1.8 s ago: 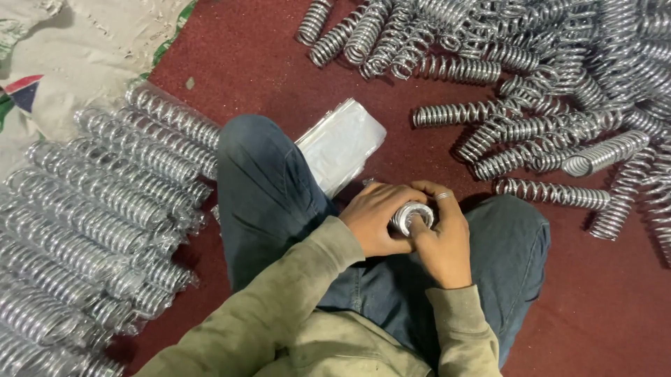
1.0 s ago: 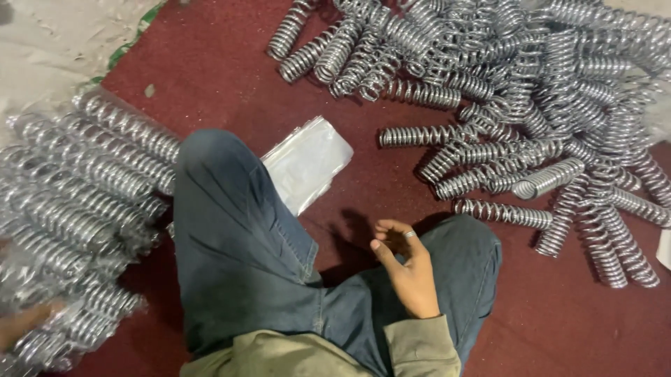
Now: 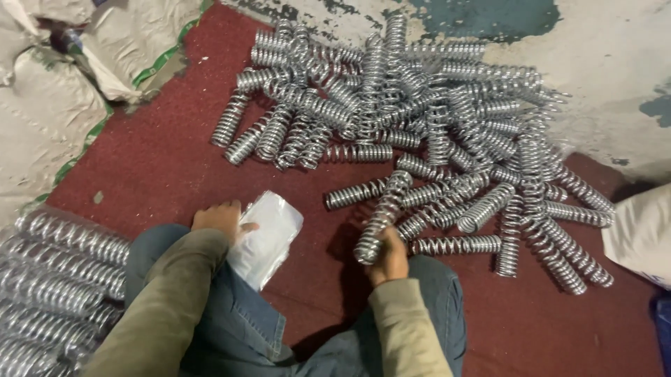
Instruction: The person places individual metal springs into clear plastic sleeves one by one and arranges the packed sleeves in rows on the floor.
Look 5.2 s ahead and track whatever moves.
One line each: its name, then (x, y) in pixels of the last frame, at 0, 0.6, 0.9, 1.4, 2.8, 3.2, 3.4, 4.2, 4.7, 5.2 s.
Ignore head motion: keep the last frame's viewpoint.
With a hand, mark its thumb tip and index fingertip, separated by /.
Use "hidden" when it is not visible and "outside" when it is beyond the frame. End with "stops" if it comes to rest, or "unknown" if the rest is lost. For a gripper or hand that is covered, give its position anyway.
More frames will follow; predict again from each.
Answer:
metal coil spring: (383, 217) (324, 265) (349, 279) (343, 278) (329, 258) (323, 263) (326, 262) (326, 316) outside hidden
clear plastic sleeve: (264, 237) (256, 229) (286, 253) (343, 337) (324, 252) (320, 254) (325, 253) (324, 307) outside hidden
left hand: (254, 226)/(236, 213) (219, 210)/(217, 199) (256, 240)/(261, 230) (338, 341)/(347, 325) (309, 256)/(307, 254) (327, 279)/(320, 249) (330, 295)/(315, 258) (349, 325)/(357, 303) (17, 345)/(81, 295) outside
right hand: (374, 235)/(383, 226) (313, 283)/(318, 256) (317, 294)/(347, 245) (355, 333)/(353, 329) (337, 263)/(337, 255) (338, 286)/(328, 266) (318, 316)/(336, 267) (348, 309)/(346, 273) (360, 310)/(366, 295) (414, 215)/(454, 222)

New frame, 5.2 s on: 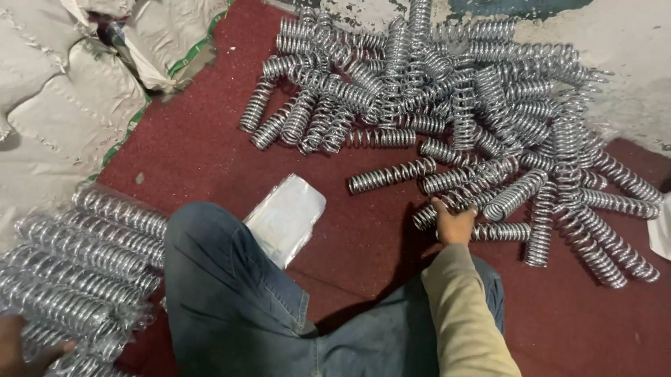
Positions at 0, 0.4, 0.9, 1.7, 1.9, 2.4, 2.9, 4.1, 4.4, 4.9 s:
metal coil spring: (464, 194) (448, 208) (361, 251) (363, 259) (363, 259) (362, 257) (364, 261) (341, 321) (262, 290) (63, 273)
clear plastic sleeve: hidden (288, 217) (291, 209) (355, 354) (345, 329) (361, 266) (362, 260) (342, 321) (263, 287) (63, 273)
left hand: (72, 344)/(31, 323) (279, 205)/(267, 199) (268, 181)/(272, 163) (344, 306)/(366, 337) (349, 267)/(350, 283) (337, 243)/(340, 246) (342, 270)/(347, 247) (376, 344)/(370, 308) (300, 313)/(290, 295) (155, 275)/(119, 242)
right hand: (434, 198)/(476, 207) (411, 231)/(434, 209) (332, 264)/(351, 232) (381, 300)/(383, 315) (378, 292)/(377, 294) (370, 249)/(366, 244) (366, 264)/(372, 249) (372, 319)/(359, 282) (344, 311)/(353, 283) (367, 232)/(370, 216)

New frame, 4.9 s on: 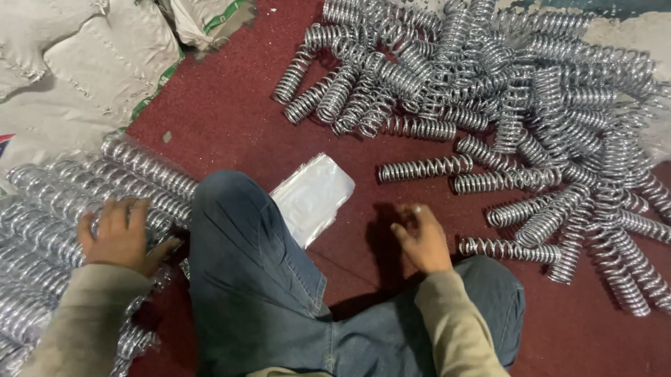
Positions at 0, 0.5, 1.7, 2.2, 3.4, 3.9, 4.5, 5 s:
metal coil spring: (425, 168) (408, 199) (381, 238) (386, 238) (386, 238) (381, 238) stops
clear plastic sleeve: hidden (316, 198) (334, 214) (353, 327) (368, 305) (376, 230) (378, 230) (389, 220)
left hand: (177, 240)/(144, 201) (297, 188)/(286, 180) (321, 195)/(320, 177) (369, 293)/(374, 278) (387, 239)/(386, 250) (349, 227)/(350, 227) (368, 255)/(364, 228) (366, 255)/(367, 225)
right hand: (394, 226)/(399, 210) (395, 245)/(378, 225) (371, 237)/(396, 213) (410, 276)/(403, 274) (416, 254)/(413, 252) (377, 238)/(376, 232) (378, 264)/(378, 247) (403, 240)/(405, 236)

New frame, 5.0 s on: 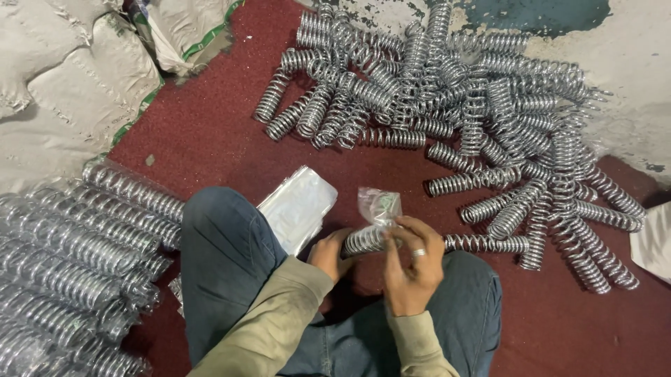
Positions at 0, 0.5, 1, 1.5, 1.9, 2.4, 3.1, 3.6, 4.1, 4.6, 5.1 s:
metal coil spring: (367, 239) (373, 240) (358, 242) (360, 289) (316, 287) (7, 299) hidden hidden hidden hidden hidden
metal coil spring: (484, 244) (484, 244) (484, 244) (484, 244) (484, 244) (488, 247) (370, 238) (367, 242) (373, 240) stops
clear plastic sleeve: (374, 220) (381, 235) (358, 239) (360, 289) (316, 287) (6, 300) hidden hidden hidden hidden hidden
clear plastic sleeve: hidden hidden hidden hidden hidden hidden (299, 203) (309, 206) (378, 307) (380, 319) (357, 298)
left hand: (354, 258)/(353, 229) (361, 263)/(356, 230) (362, 291)/(345, 244) (381, 291)/(393, 291) (341, 298)/(341, 278) (109, 327)/(75, 285) (289, 190)/(279, 184) (315, 181)/(326, 177) (397, 290)/(394, 281) (384, 294)/(380, 305) (366, 244)/(366, 256)
right hand: (389, 234)/(390, 230) (381, 260)/(381, 251) (361, 289)/(362, 249) (383, 290)/(393, 272) (351, 296)/(360, 257) (444, 246)/(474, 239) (391, 219)/(378, 229) (380, 234)/(405, 201) (406, 279)/(407, 281) (423, 284)/(415, 295) (398, 256)/(394, 256)

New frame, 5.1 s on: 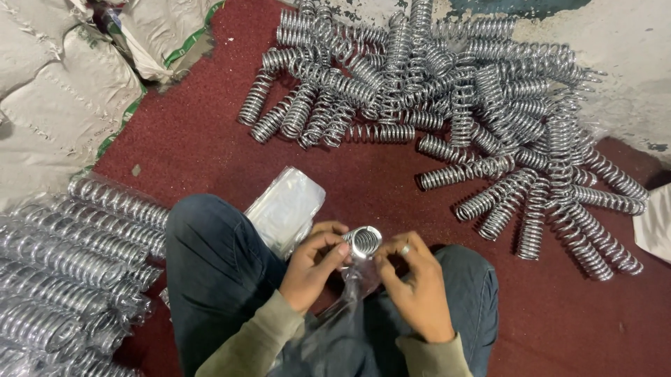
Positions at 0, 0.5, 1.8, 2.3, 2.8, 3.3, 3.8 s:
metal coil spring: (359, 244) (361, 242) (346, 275) (343, 287) (50, 260) (42, 281) hidden
clear plastic sleeve: (341, 304) (336, 293) (343, 270) (343, 288) (49, 260) (41, 281) hidden
left hand: (348, 248)/(350, 260) (343, 224)/(346, 232) (353, 301)/(347, 260) (378, 312)/(376, 290) (144, 285)/(115, 272) (121, 289)/(92, 274) (247, 216)/(247, 212)
right hand: (380, 259)/(376, 259) (368, 232)/(361, 234) (355, 276)/(351, 267) (361, 290)/(355, 266) (391, 281)/(393, 264) (481, 226)/(512, 233) (486, 215)/(488, 228)

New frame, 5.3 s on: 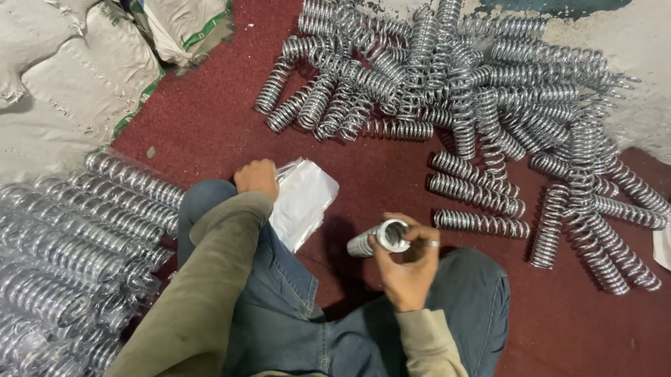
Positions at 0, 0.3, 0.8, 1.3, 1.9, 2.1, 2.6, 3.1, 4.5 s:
metal coil spring: (381, 239) (370, 240) (373, 238) (373, 238) (373, 238) (374, 236) (371, 240) (374, 215) (240, 230)
clear plastic sleeve: (301, 199) (289, 145) (335, 279) (373, 351) (371, 265) (365, 259) (361, 232) (374, 204) (240, 221)
left hand: (272, 180)/(270, 179) (262, 124)/(267, 114) (344, 273)/(338, 258) (367, 311)/(381, 314) (364, 215)/(368, 228) (348, 226)/(353, 219) (339, 232)/(339, 228) (367, 252)/(355, 222) (276, 244)/(269, 236)
right hand: (367, 236)/(405, 237) (352, 238)/(388, 219) (387, 260)/(382, 259) (400, 287)/(402, 289) (397, 222)/(391, 226) (381, 231)/(374, 235) (372, 244)/(378, 231) (353, 271)/(364, 239) (387, 285)/(397, 249)

